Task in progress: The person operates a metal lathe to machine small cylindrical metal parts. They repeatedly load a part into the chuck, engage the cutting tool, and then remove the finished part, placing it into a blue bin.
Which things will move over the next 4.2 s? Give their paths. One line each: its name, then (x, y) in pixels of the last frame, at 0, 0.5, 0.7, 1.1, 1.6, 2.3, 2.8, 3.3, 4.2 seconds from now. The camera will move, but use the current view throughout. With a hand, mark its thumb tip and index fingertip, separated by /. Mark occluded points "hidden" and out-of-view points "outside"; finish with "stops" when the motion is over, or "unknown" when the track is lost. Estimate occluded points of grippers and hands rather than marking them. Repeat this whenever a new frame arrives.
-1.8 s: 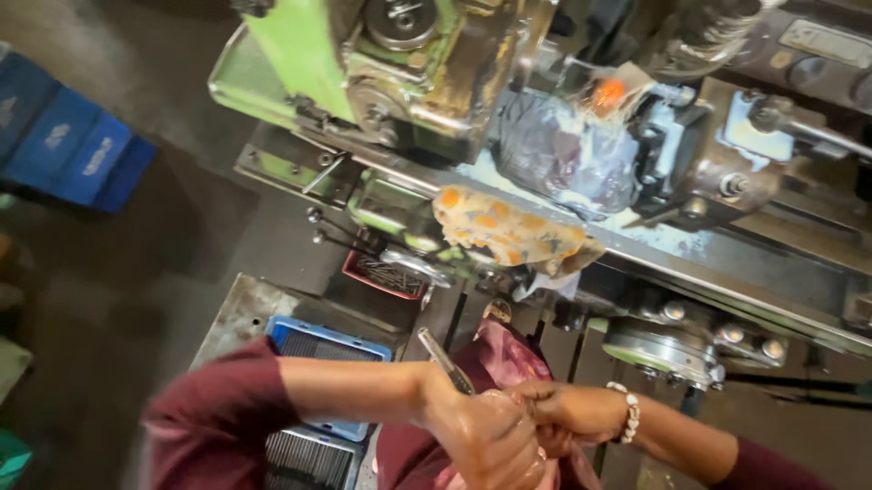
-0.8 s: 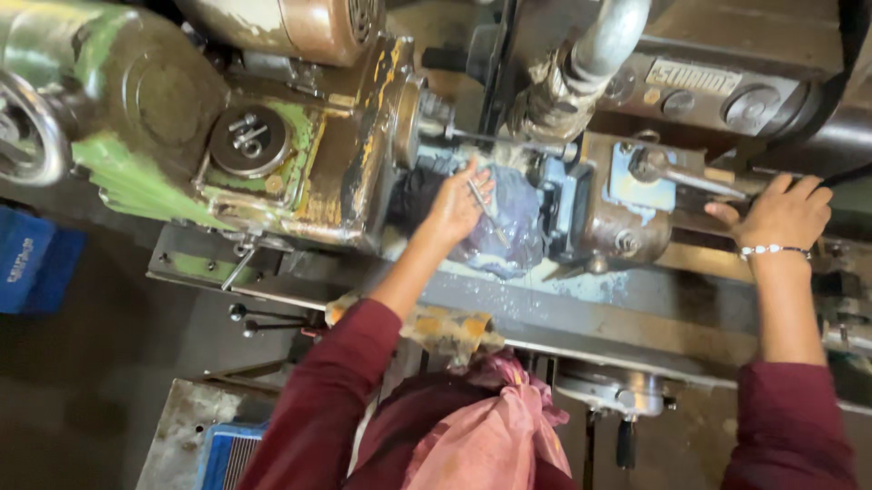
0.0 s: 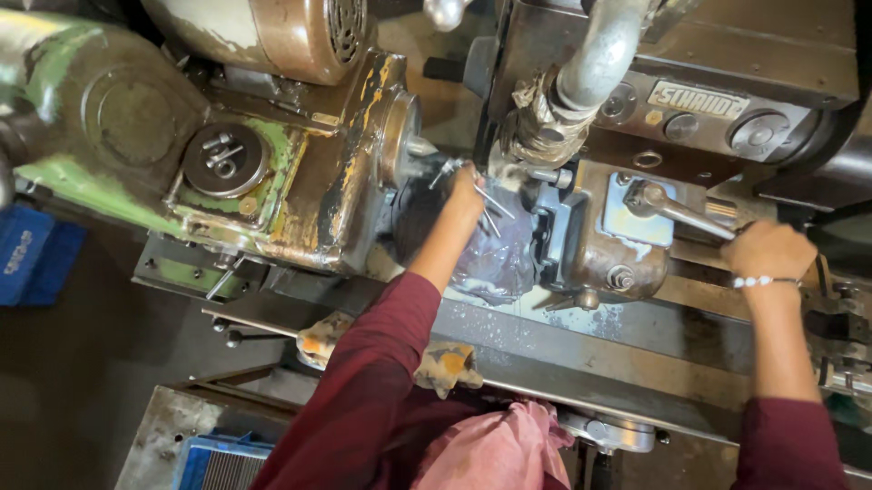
thin steel rod: (484, 195) (496, 187) (498, 192) (497, 190) (495, 191) (490, 180) (482, 175) (490, 171) (496, 174)
thin steel rod: (484, 215) (494, 182) (495, 186) (493, 184) (492, 187) (485, 174) (474, 170) (483, 164) (491, 168)
ring-shaped drive dog with screw: (458, 178) (462, 162) (462, 169) (461, 165) (459, 165) (454, 156) stops
left hand: (469, 158)/(474, 161) (472, 166)/(469, 162) (467, 169)/(466, 165) (467, 168)/(465, 164) (465, 166)/(464, 164) (457, 160)/(457, 156) stops

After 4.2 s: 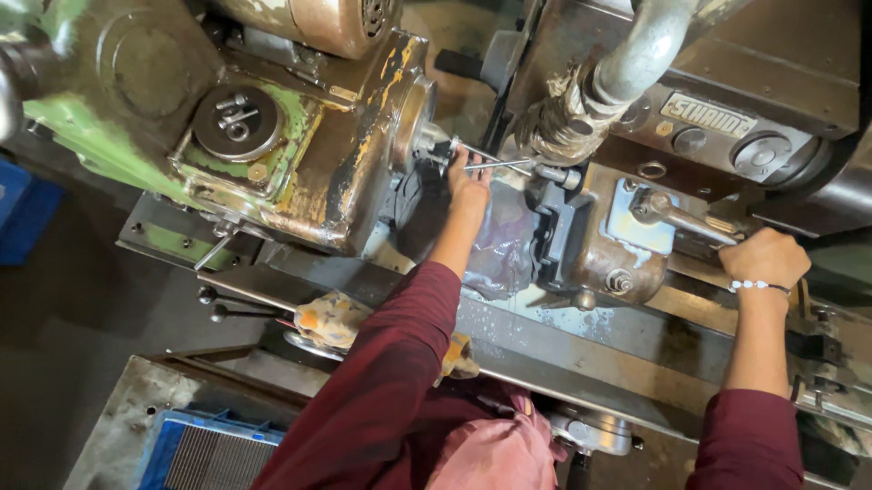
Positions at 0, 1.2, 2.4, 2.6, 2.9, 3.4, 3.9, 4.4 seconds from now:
tailstock lever with black knob: (692, 223) (708, 235) (708, 235) (708, 235) (708, 235) hidden hidden hidden
thin steel rod: (496, 165) (444, 213) (300, 481) (303, 479) outside outside (276, 465) hidden
ring-shaped drive dog with screw: (444, 166) (447, 157) (300, 477) (304, 474) outside (302, 461) (435, 417) hidden
ring-shaped drive dog with screw: (454, 144) (444, 160) (444, 160) (444, 160) (444, 160) hidden hidden hidden
left hand: (460, 144)/(460, 143) (462, 161)/(463, 164) (316, 460)/(311, 457) (322, 457)/(315, 461) outside (290, 447)/(303, 454) (277, 462)/(279, 458) (292, 441)/(260, 446)
right hand: (732, 246)/(758, 249) outside/(864, 473) (363, 430)/(358, 445) (361, 428)/(353, 443) (356, 474)/(352, 485) (280, 480)/(294, 465) (424, 412)/(431, 411) (482, 451)/(486, 449)

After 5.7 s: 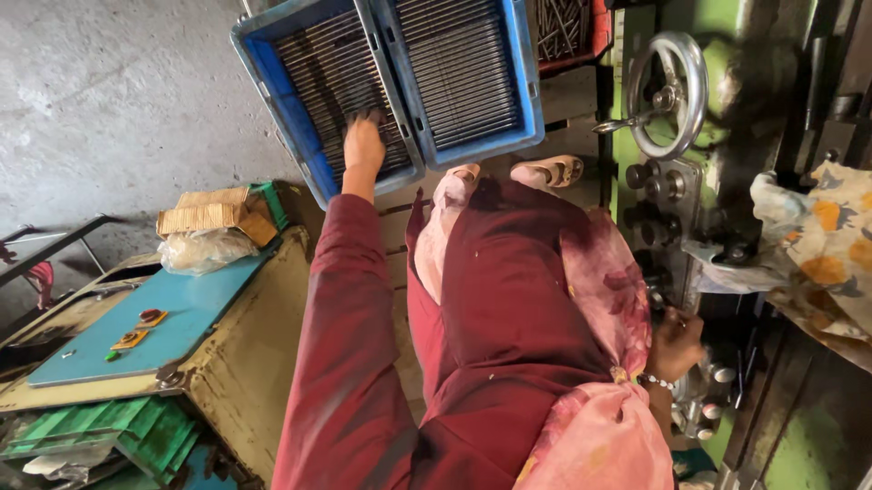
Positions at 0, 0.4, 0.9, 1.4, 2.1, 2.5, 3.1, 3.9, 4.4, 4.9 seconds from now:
thin steel rod: hidden (364, 119) (480, 159) (726, 244) (761, 323) (798, 371) outside outside outside outside
ring-shaped drive dog with screw: hidden hidden (674, 276) (761, 256) (791, 342) (810, 375) (870, 479) outside outside outside
left hand: (381, 134)/(381, 119) (387, 134)/(383, 124) (447, 122)/(448, 97) (740, 257)/(775, 217) (800, 324)/(757, 327) (821, 375)/(817, 377) outside outside outside outside
right hand: (671, 305)/(679, 310) (661, 305)/(668, 310) (665, 267)/(671, 273) (794, 297)/(787, 291) (778, 364)/(807, 376) (792, 398)/(815, 410) (868, 462)/(820, 447) outside outside outside

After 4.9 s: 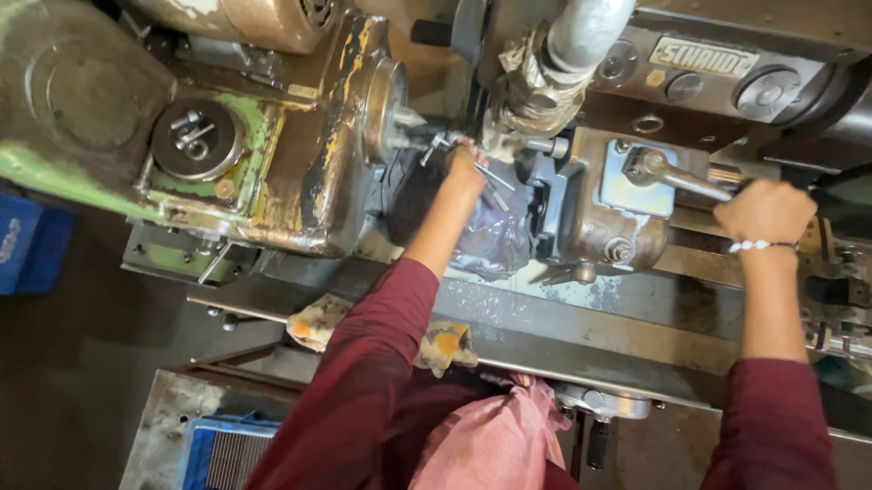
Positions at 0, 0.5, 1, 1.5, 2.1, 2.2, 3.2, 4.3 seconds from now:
thin steel rod: (484, 173) (492, 157) (496, 147) (474, 138) (480, 127) (479, 129) hidden (269, 475)
thin steel rod: (493, 193) (487, 149) (487, 137) (471, 137) (477, 120) (477, 122) hidden hidden
ring-shaped drive dog with screw: (461, 154) (453, 136) (454, 127) (432, 120) (433, 114) (432, 118) hidden hidden
ring-shaped drive dog with screw: (437, 144) (447, 150) (448, 145) (428, 133) (427, 134) (427, 136) (275, 297) (351, 439)
left hand: (464, 130)/(470, 135) (464, 136)/(462, 132) (466, 130)/(466, 127) (443, 119)/(442, 120) (442, 118)/(440, 111) (443, 121)/(438, 112) (299, 303)/(269, 311) (308, 482)/(297, 480)
right hand: (735, 206)/(750, 208) (745, 196)/(753, 192) (741, 198)/(747, 191) (739, 201)/(746, 196) (720, 214)/(736, 218) (720, 208)/(734, 209) (623, 372)/(632, 372) (341, 444)/(340, 457)

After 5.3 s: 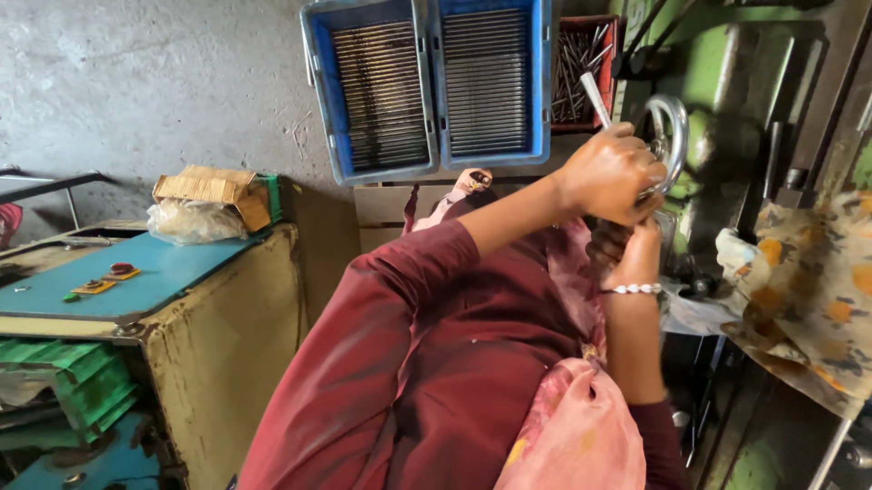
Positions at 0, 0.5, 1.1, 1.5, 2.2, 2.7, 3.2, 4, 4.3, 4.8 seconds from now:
thin steel rod: (597, 103) (571, 132) hidden hidden hidden hidden hidden hidden hidden hidden
thin steel rod: hidden hidden hidden hidden (407, 109) (519, 166) (749, 282) (786, 344) (839, 367) outside
ring-shaped drive dog with screw: (646, 199) (710, 228) (675, 283) (655, 314) (629, 293) (667, 260) (781, 302) (813, 359) (842, 370) outside
left hand: (659, 196)/(647, 182) (568, 144)/(570, 139) (510, 50)/(512, 35) (456, 115)/(456, 89) (425, 132)/(419, 117) (513, 132)/(522, 123) (766, 283)/(751, 289) (810, 341)/(799, 354) (852, 369)/(859, 373) outside
right hand: (656, 193)/(639, 201) (700, 210)/(705, 213) (651, 328)/(655, 331) (652, 306)/(654, 309) (649, 301)/(652, 301) (662, 249)/(665, 252) (785, 327)/(796, 327) (785, 383)/(828, 402) (806, 397)/(830, 411) outside/(853, 478)

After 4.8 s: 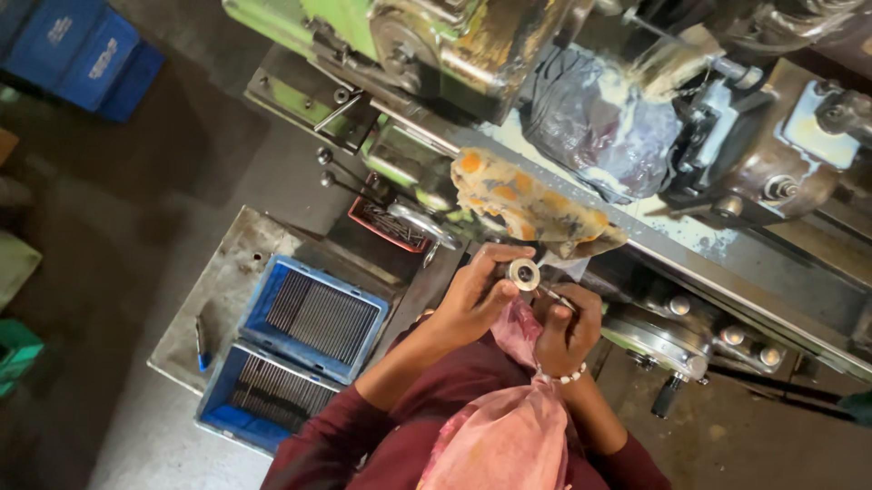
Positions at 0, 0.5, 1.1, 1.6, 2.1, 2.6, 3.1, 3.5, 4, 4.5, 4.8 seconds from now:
tailstock lever with black knob: hidden outside outside outside (817, 109) (834, 95) (836, 93) (837, 96) (834, 88) (852, 85) (833, 81)
thin steel rod: (668, 38) (668, 38) (668, 38) (668, 38) (638, 22) (643, 16) (641, 2) outside (628, 4) stops
thin steel rod: (519, 276) (589, 215) (688, 127) (644, 80) (631, 30) (643, 11) outside outside outside outside outside
ring-shaped drive dog with screw: (629, 16) (629, 16) (629, 16) (629, 16) outside outside outside outside outside outside outside
ring-shaped drive dog with screw: (525, 274) (565, 321) (624, 131) (658, 20) outside outside outside outside outside outside outside
left hand: (517, 283)/(524, 253) (582, 314)/(550, 297) (747, 211)/(708, 216) (685, 22)/(670, 27) outside outside outside outside outside outside outside
right hand: (559, 308)/(561, 292) (548, 325)/(559, 329) (623, 272)/(608, 275) outside (861, 139)/outside outside outside outside outside outside (869, 102)/outside

